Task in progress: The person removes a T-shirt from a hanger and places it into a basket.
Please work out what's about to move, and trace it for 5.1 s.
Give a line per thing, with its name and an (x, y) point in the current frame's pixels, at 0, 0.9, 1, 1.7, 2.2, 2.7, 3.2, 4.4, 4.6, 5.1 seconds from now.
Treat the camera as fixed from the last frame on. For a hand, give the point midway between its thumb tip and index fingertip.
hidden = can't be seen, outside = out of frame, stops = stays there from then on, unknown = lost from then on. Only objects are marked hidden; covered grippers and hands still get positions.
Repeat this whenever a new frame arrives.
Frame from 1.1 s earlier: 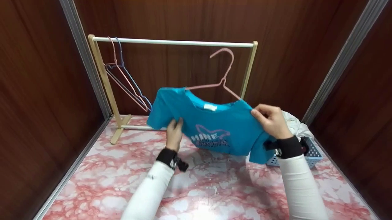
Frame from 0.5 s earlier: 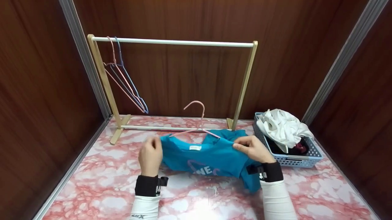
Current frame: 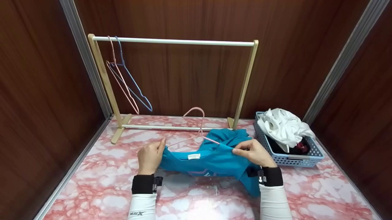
turquoise T-shirt: (208, 161) (205, 165) (205, 163) (202, 161) (203, 167) (206, 164) (206, 164) (206, 164) (204, 162) (204, 151)
pink hanger: (200, 139) (212, 150) (215, 149) (228, 124) (258, 133) (248, 140) (243, 143) (192, 120) (180, 113) (155, 93)
left hand: (165, 146) (170, 145) (167, 144) (170, 148) (172, 149) (186, 139) (210, 159) (169, 145) (164, 139) (156, 123)
right hand: (235, 150) (217, 149) (220, 148) (245, 131) (275, 135) (258, 137) (246, 139) (211, 156) (209, 167) (221, 134)

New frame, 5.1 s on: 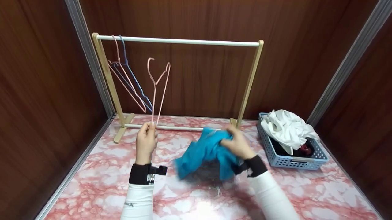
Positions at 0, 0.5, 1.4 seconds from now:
turquoise T-shirt: (208, 153) (219, 151) (232, 132)
pink hanger: (159, 93) (148, 76) (147, 56)
left hand: (159, 123) (156, 103) (160, 82)
right hand: (224, 135) (229, 140) (238, 130)

